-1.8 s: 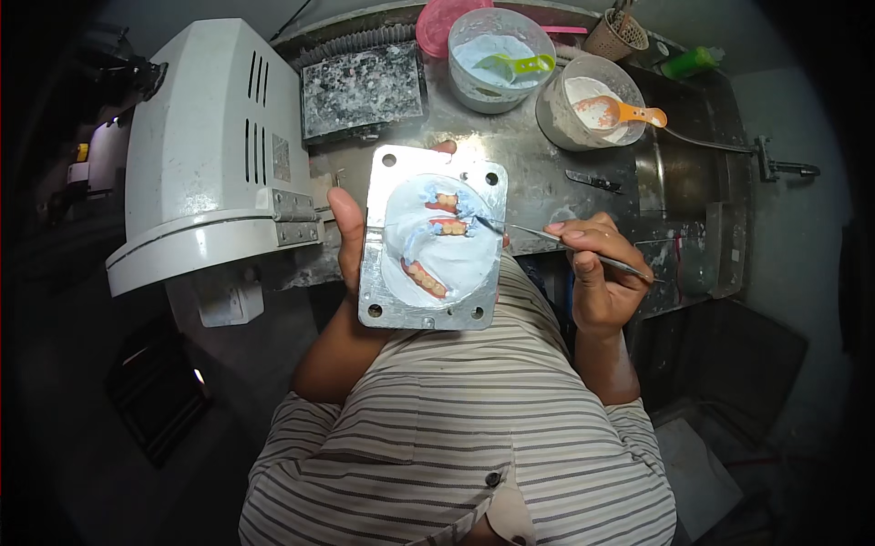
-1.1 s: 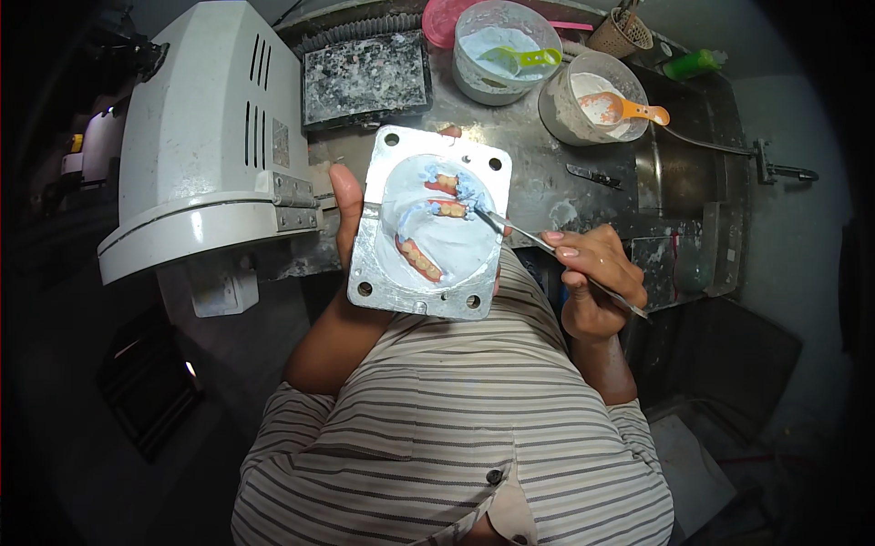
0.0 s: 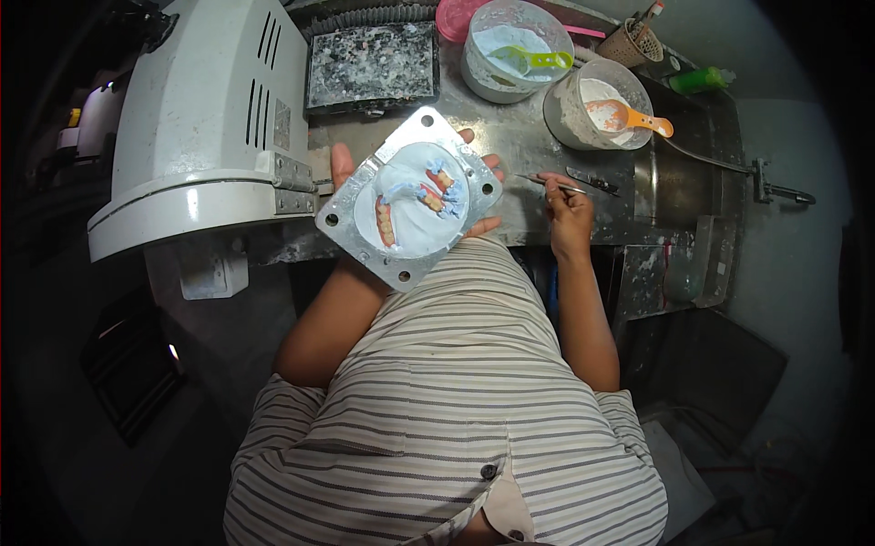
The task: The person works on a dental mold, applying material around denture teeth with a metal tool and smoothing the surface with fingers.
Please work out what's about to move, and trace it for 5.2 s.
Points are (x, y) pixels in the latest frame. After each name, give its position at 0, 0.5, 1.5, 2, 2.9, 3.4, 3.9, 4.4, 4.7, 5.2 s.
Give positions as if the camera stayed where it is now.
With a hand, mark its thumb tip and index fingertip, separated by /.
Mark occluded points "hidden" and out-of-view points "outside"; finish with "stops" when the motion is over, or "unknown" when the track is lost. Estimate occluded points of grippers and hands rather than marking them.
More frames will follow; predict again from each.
metal dental flask with denture mold: (410, 199) (413, 190) (398, 190) (400, 185) (422, 201) (429, 203) (432, 208) (433, 209) stops
thin metal dental spatula: (555, 186) (552, 193) (537, 183) (535, 177) (545, 214) (556, 214) (560, 218) (565, 222) (565, 222) (561, 215)
left hand: (338, 141)/(463, 133) (348, 136)/(438, 104) (301, 160)/(410, 126) (307, 157)/(414, 126) (334, 156)/(437, 133) (343, 155)/(454, 138) (340, 158)/(458, 148) (343, 160)/(458, 150) (345, 161)/(464, 158) (353, 155)/(455, 149)
right hand: (547, 179)/(541, 176) (548, 194)/(541, 187) (527, 183)/(530, 177) (534, 170)/(527, 174) (539, 224)/(531, 208) (552, 226)/(543, 211) (547, 226)/(539, 213) (545, 227)/(538, 215) (544, 228)/(539, 215) (552, 220)/(542, 207)

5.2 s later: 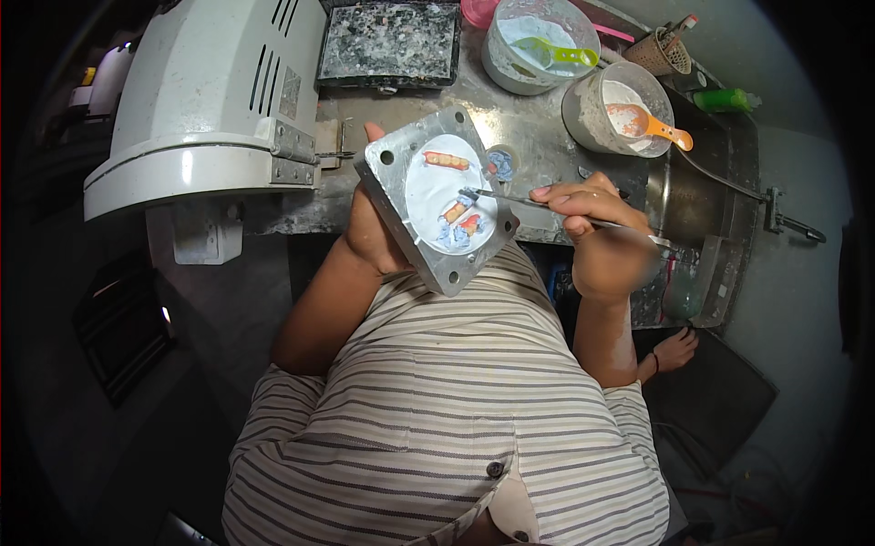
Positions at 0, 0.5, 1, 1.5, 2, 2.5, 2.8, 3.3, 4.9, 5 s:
thin metal dental spatula: (570, 214) (566, 227) (564, 225) (589, 216) (591, 166) (525, 182) (525, 191) (541, 204) (569, 235) (569, 235)
left hand: (362, 129)/(469, 134) (360, 128)/(462, 129) (362, 128)/(467, 137) (363, 128)/(474, 137) (348, 124)/(451, 125) (351, 128)/(459, 122) (346, 130)/(457, 122) (341, 131)/(453, 119) (363, 130)/(481, 149) (364, 130)/(482, 149)
right hand: (560, 218)/(551, 203) (553, 236)/(549, 216) (547, 232)/(540, 214) (577, 223)/(570, 208) (591, 161)/(580, 160) (571, 181)/(539, 175) (555, 191)/(527, 179) (556, 207)/(538, 192) (549, 238)/(548, 225) (550, 238)/(549, 226)

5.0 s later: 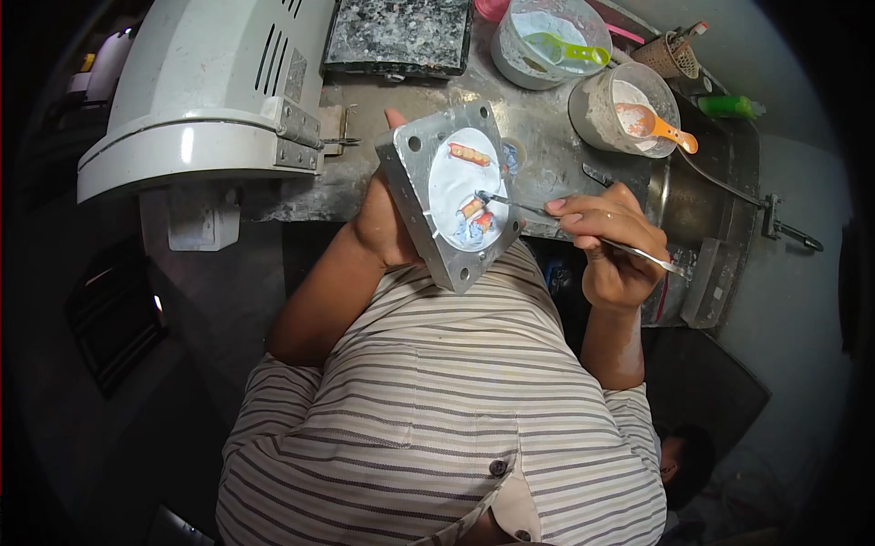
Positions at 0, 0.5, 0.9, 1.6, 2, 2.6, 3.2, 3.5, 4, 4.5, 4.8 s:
metal dental flask with denture mold: (451, 194) (451, 194) (451, 195) (453, 200) (451, 200) (451, 199) (463, 213) stops
thin metal dental spatula: (582, 229) (579, 231) (579, 230) (584, 226) (587, 225) (671, 207) (608, 231) (596, 233) (592, 228) (592, 227) (594, 218)
left hand: (373, 114)/(494, 140) (376, 116)/(494, 142) (376, 118)/(493, 142) (381, 116)/(490, 131) (380, 116)/(488, 131) (380, 131)/(473, 134) (407, 123)/(498, 152) (411, 126)/(499, 156) (413, 129)/(496, 154) (408, 127)/(495, 155) (393, 123)/(494, 153)
right hand: (563, 232)/(562, 219) (562, 234)/(559, 224) (562, 232)/(559, 220) (566, 230)/(564, 216) (565, 230)/(564, 216) (675, 219)/(651, 191) (594, 232)/(585, 225) (580, 240)/(569, 230) (572, 239)/(561, 226) (562, 234)/(558, 222) (568, 222)/(565, 209)

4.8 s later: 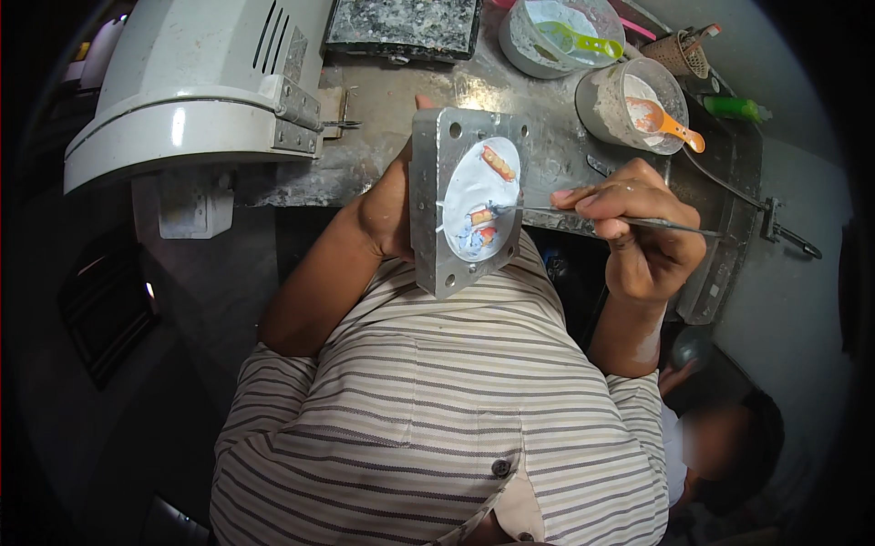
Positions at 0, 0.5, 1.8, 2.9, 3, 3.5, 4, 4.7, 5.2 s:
metal dental flask with denture mold: (469, 201) (470, 201) (468, 204) (464, 205) (464, 205) (461, 198) (454, 188) (469, 202) (465, 198)
thin metal dental spatula: (612, 217) hidden (614, 222) (605, 217) (607, 217) (610, 219) (647, 223) (530, 241) (538, 236)
left hand: (400, 105)/(506, 142) (399, 102)/(508, 144) (408, 116)/(495, 139) (396, 123)/(486, 144) (395, 125)/(488, 145) (408, 123)/(487, 146) (404, 116)/(482, 132) (410, 123)/(498, 147) (406, 125)/(490, 144)

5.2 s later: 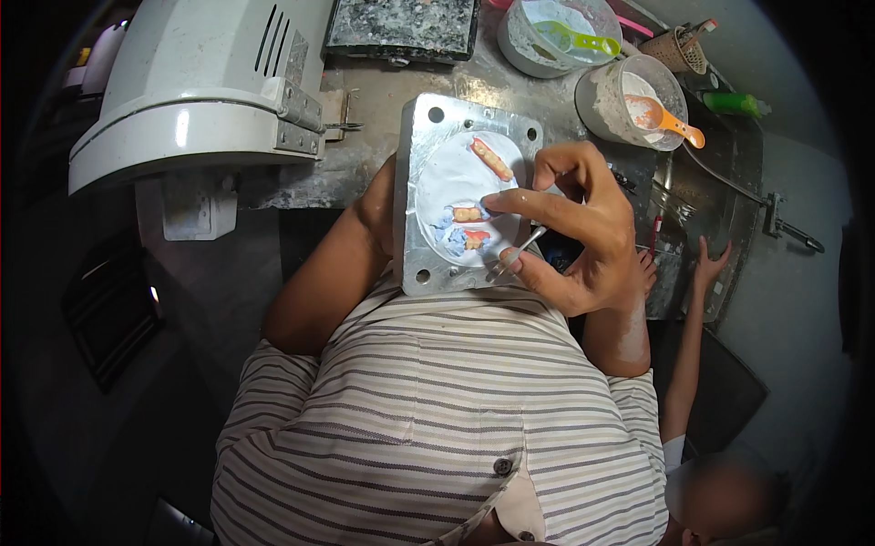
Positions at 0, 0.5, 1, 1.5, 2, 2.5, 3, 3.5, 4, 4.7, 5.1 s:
metal dental flask with denture mold: (466, 197) (464, 194) (459, 189) (455, 181) (457, 177) (455, 153) (451, 144) (440, 135) stops
thin metal dental spatula: (539, 232) (542, 235) (586, 239) (627, 232) (632, 230) (556, 285) (554, 251) (578, 241) (598, 241) (552, 249) (542, 259)
left hand: (407, 126)/(489, 143) (406, 124)/(487, 141) (410, 126)/(481, 139) (419, 127)/(485, 141) (412, 114)/(498, 133) (366, 148)/(450, 73) (387, 172)/(446, 66) (359, 159)/(414, 58) (328, 131)/(429, 61) (323, 135)/(416, 65) (317, 132)/(424, 67)
right hand: (520, 259)/(506, 202) (525, 259)/(505, 202) (552, 248)/(538, 194) (579, 222)/(580, 182) (588, 212)/(586, 181) (519, 245)/(526, 157) (507, 232)/(514, 153) (525, 213)/(526, 158) (549, 202)/(554, 142) (502, 235)/(519, 135) (500, 239)/(508, 145)

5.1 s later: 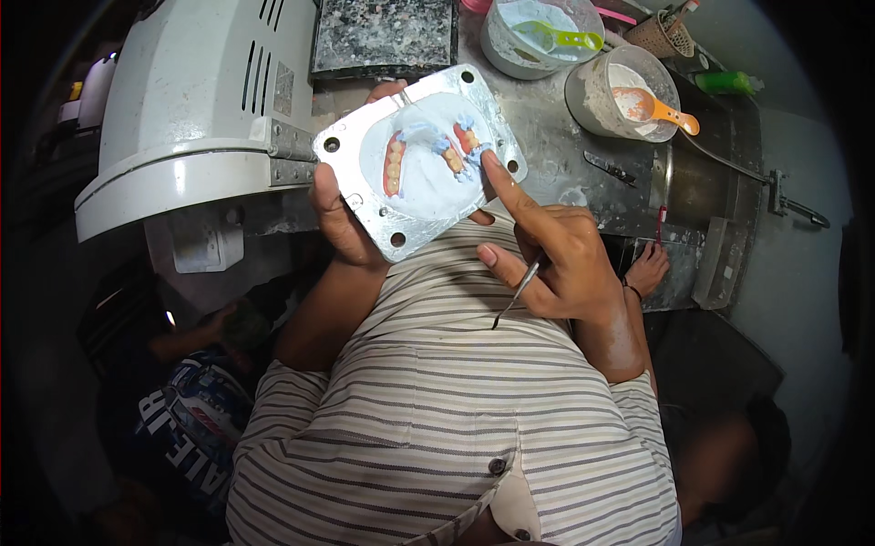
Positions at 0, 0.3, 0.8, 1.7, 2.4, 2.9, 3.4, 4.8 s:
metal dental flask with denture mold: (420, 161) (423, 156) (420, 156) (421, 159) (418, 160) (416, 154) (405, 151) (447, 171)
thin metal dental spatula: (535, 268) (590, 245) (549, 261) (573, 230) (570, 231) (566, 235) (561, 254) (571, 231)
left hand: (302, 168)/(403, 87) (297, 160)/(406, 81) (295, 169)/(401, 86) (295, 179)/(399, 87) (295, 178)/(412, 89) (280, 179)/(389, 81) (269, 177)/(378, 77) (350, 106)/(471, 112)
right hand: (492, 251)/(490, 158) (547, 187)/(538, 119) (515, 208)/(537, 122) (534, 180)/(543, 92) (531, 176)/(529, 94) (524, 182)/(535, 102) (527, 193)/(565, 103) (519, 184)/(496, 123)

